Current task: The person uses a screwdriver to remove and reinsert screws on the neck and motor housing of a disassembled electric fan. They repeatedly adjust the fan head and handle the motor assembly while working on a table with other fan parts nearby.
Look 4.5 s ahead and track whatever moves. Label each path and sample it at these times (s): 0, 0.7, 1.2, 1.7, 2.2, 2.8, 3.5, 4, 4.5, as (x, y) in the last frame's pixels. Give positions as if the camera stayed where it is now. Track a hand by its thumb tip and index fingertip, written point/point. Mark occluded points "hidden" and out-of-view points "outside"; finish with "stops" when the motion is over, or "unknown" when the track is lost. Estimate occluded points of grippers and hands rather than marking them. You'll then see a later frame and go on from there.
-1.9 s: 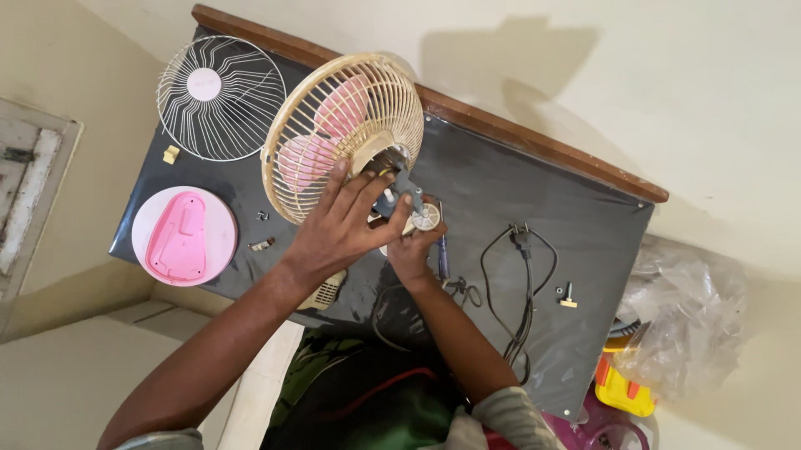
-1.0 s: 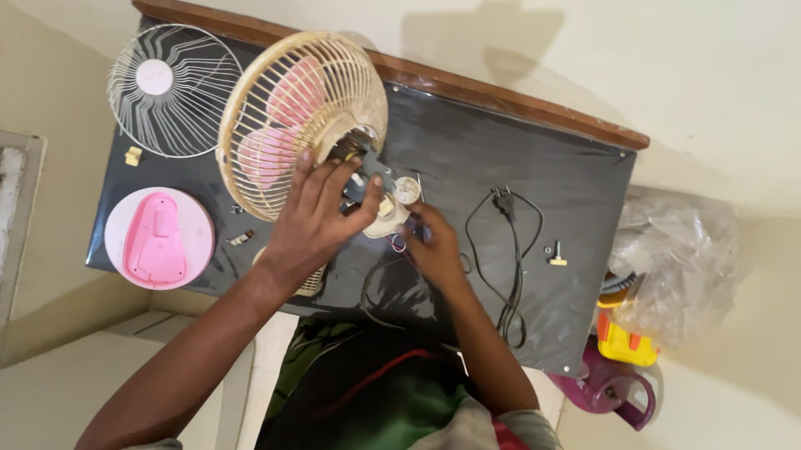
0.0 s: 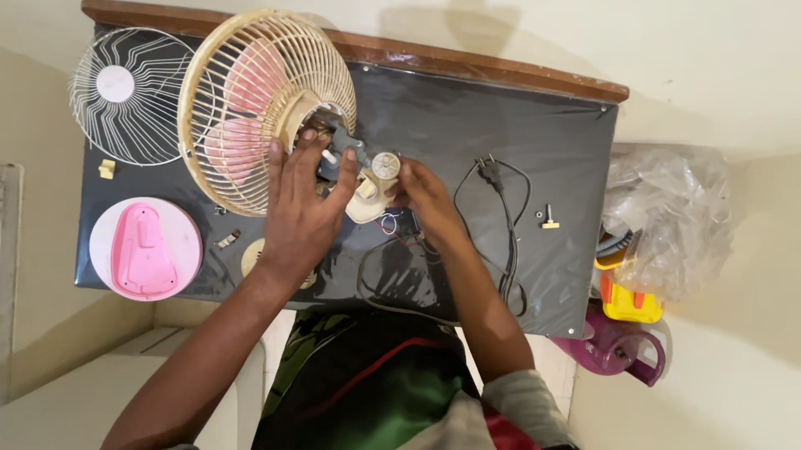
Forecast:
cream electric fan with pink blades: (290, 122) (293, 119) (295, 118) (291, 115) (279, 113) (286, 110) (285, 114) (283, 115) (275, 115)
bolt with cream wing knob: (549, 221) (549, 221) (549, 221) (549, 221) (549, 221) (548, 208) (439, 169) (375, 154) (525, 195)
left hand: (345, 186)/(350, 156) (345, 184)/(349, 152) (335, 190)/(344, 157) (333, 186)/(342, 154) (343, 185)/(344, 151) (344, 183)/(344, 152) (336, 183)/(339, 152) (335, 187)/(333, 154) (332, 183)/(331, 150)
right hand: (410, 169)/(391, 165) (395, 171)/(375, 175) (384, 175)/(368, 169) (431, 187)/(428, 168) (574, 230)/(587, 221) (538, 215)/(559, 207) (445, 178)/(442, 164) (376, 178)/(372, 149) (530, 192)/(524, 189)

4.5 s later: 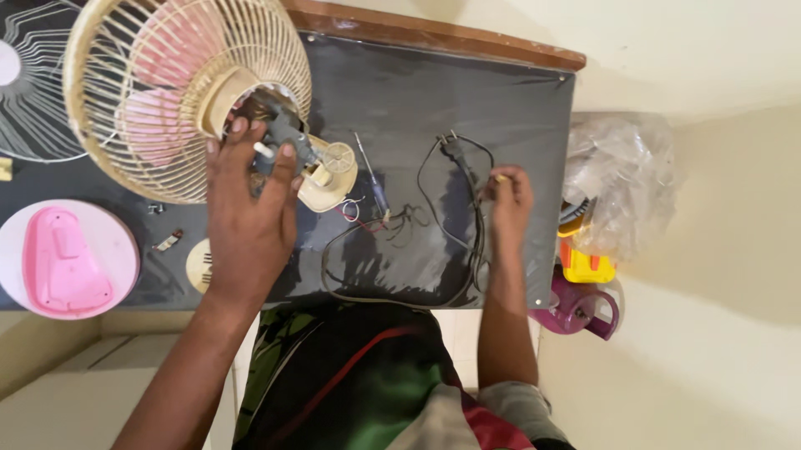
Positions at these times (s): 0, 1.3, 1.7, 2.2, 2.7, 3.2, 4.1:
cream electric fan with pink blades: (222, 101) (247, 92) (247, 121) (258, 130) (255, 124) (255, 124) (260, 130)
bolt with cream wing knob: (499, 179) hidden hidden (313, 226) (359, 193) (317, 220) hidden
left hand: (298, 178)/(295, 142) (279, 173)/(270, 135) (243, 139)/(226, 109) (240, 123)/(223, 92) (263, 196)/(245, 179) (319, 226)/(311, 209) (328, 200)/(324, 187)
right hand: (501, 174)/(495, 171) (315, 202)/(309, 193) (321, 202)/(315, 196) (334, 211)/(331, 203) (382, 180)/(383, 171) (354, 210)/(353, 206) (243, 132)/(276, 77)

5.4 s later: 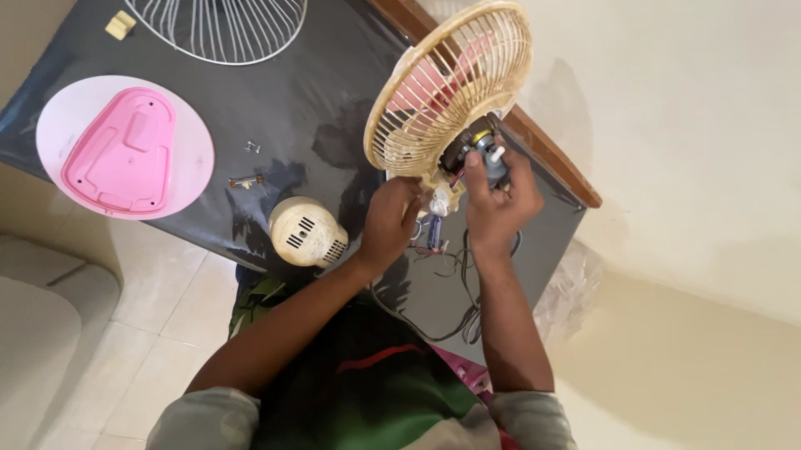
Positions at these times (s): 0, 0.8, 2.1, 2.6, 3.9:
cream electric fan with pink blades: (459, 115) (500, 157) (522, 143) (516, 158) (503, 149)
left hand: (422, 200)/(419, 193) (428, 177)/(428, 159) (440, 157)/(441, 151) (428, 149)/(428, 142) (435, 176)/(437, 164)
right hand: (475, 152)/(495, 142) (489, 214)/(505, 214) (535, 187)/(543, 169) (516, 196)/(528, 179) (503, 185)/(516, 165)

